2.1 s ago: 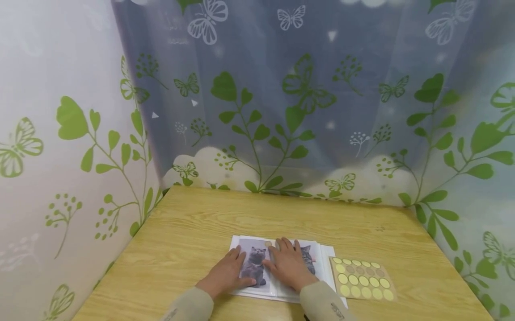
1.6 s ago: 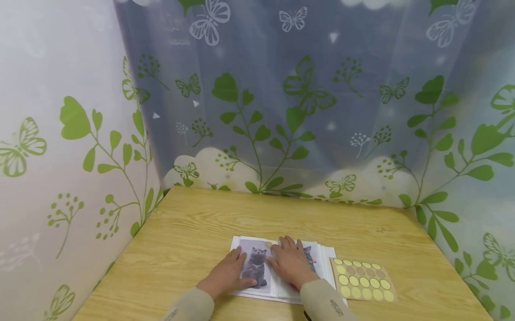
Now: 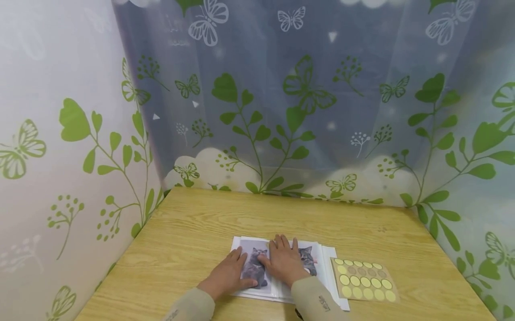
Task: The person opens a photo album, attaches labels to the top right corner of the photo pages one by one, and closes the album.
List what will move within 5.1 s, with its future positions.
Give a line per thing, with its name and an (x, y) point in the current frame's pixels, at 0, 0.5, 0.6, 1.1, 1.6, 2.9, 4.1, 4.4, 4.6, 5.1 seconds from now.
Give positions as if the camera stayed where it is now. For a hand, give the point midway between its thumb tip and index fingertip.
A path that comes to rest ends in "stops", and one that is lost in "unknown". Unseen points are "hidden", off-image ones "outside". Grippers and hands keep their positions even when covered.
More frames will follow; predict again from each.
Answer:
sheet of round gold stickers: (365, 280) (365, 280) (365, 280) (365, 280) (365, 280) (365, 280) (363, 280) (366, 279) (366, 275) (353, 258)
left hand: (251, 263) (251, 263) (251, 263) (252, 262) (253, 261) (292, 253) (333, 272) (338, 271) (338, 265) (323, 246)
right hand: (265, 244) (263, 244) (263, 245) (264, 248) (274, 252) (373, 264) (383, 278) (389, 272) (389, 266) (377, 257)

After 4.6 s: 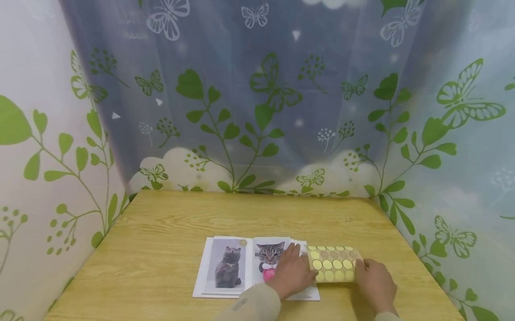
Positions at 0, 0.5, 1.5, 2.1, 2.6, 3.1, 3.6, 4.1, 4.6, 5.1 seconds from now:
sheet of round gold stickers: (333, 265) (321, 250) (313, 248) (311, 252) (312, 248) (312, 249) (312, 250) (306, 244) (308, 240) (307, 239)
left hand: (308, 258) (295, 240) (287, 229) (287, 236) (288, 240) (290, 242) (293, 246) stops
right hand: (355, 254) (344, 247) (337, 246) (334, 244) (333, 243) (332, 238) (332, 235) (318, 235) (297, 244) (298, 243)

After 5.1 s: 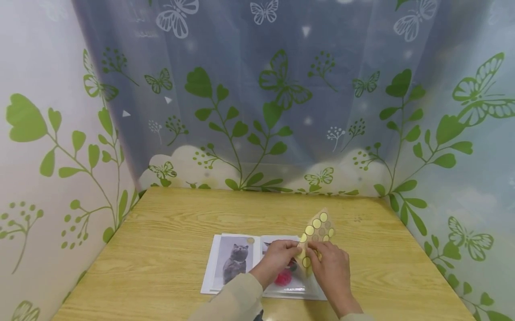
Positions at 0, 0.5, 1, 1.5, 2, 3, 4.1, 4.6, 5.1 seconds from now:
sheet of round gold stickers: (315, 239) (312, 241) (309, 240) (307, 240) (310, 241) (313, 246) (331, 264) (336, 264) (336, 264)
round gold sticker: (303, 246) (303, 247) (305, 246) (306, 247) (305, 248) (317, 244) (331, 239) (325, 242) (320, 243)
left hand: (301, 244) (301, 245) (303, 246) (303, 247) (301, 245) (298, 245) (320, 261) (304, 252) (285, 254)
right hand: (306, 242) (303, 243) (305, 243) (306, 243) (305, 243) (318, 242) (332, 235) (325, 238) (320, 239)

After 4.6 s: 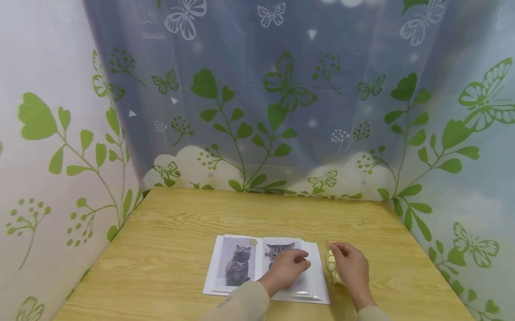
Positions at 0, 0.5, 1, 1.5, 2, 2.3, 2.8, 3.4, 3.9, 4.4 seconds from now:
round gold sticker: (328, 244) (323, 246) (313, 246) (306, 244) (302, 242) (299, 241) (296, 241) (294, 244) stops
left hand: (307, 254) (288, 256) (284, 261) (284, 265) (285, 267) unknown
right hand: (329, 241) (323, 242) (313, 241) (306, 240) (301, 238) (298, 235) (295, 236) (292, 242) (290, 244) (289, 247)

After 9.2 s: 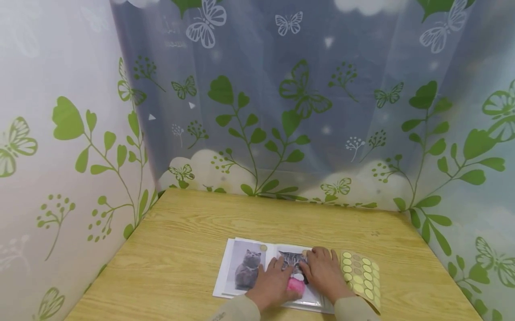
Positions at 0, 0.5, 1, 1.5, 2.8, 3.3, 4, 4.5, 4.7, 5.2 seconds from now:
round gold sticker: (306, 253) (306, 253) (306, 253) (306, 253) (306, 253) (303, 250) (298, 241) hidden hidden hidden
left hand: (294, 274) (295, 274) (295, 274) (295, 273) (299, 286) (298, 283) (294, 274) (275, 263) (265, 261) (242, 267)
right hand: (302, 253) (297, 250) (299, 254) (304, 257) (315, 262) (315, 262) (311, 264) stops

